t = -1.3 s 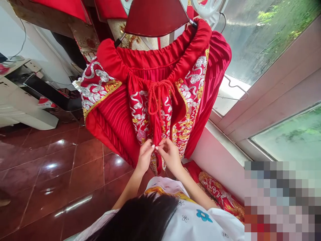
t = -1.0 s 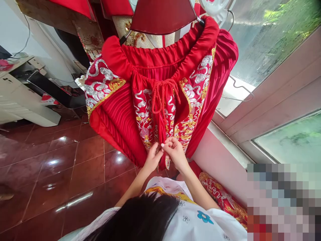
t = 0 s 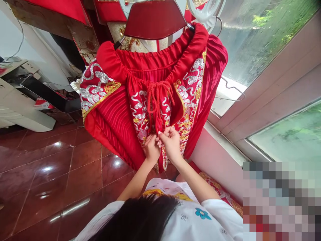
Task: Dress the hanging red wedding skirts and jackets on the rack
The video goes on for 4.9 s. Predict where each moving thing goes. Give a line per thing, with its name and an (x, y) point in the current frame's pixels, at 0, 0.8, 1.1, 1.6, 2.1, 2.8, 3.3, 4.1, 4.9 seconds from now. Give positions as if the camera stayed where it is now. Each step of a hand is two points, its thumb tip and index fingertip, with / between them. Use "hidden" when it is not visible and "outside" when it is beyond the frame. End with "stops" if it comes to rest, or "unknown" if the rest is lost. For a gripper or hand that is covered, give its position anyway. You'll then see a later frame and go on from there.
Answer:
left hand: (158, 138)/(158, 144) (161, 134)/(158, 131) (157, 133)/(158, 129) (159, 129)/(159, 128) (157, 124)/(160, 124) (142, 90)/(136, 80) (131, 84)/(125, 73) (110, 30)/(107, 26) (104, 43)/(102, 57)
right hand: (158, 132)/(164, 133) (156, 132)/(161, 134) (161, 131)/(164, 141) (155, 119)/(157, 128) (153, 97)/(151, 105) (168, 69)/(163, 61) (177, 70)/(176, 73) (189, 17)/(215, 28) (222, 18)/(233, 48)

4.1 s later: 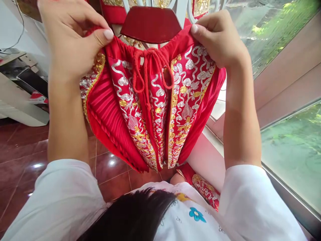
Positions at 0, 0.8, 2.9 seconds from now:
red pleated embroidered skirt: (152, 100) (151, 105) (154, 109)
left hand: (116, 33)/(113, 29) (109, 43)/(106, 56) (107, 70)/(96, 56)
right hand: (188, 27)/(210, 38) (217, 31)/(227, 57) (226, 86)/(245, 57)

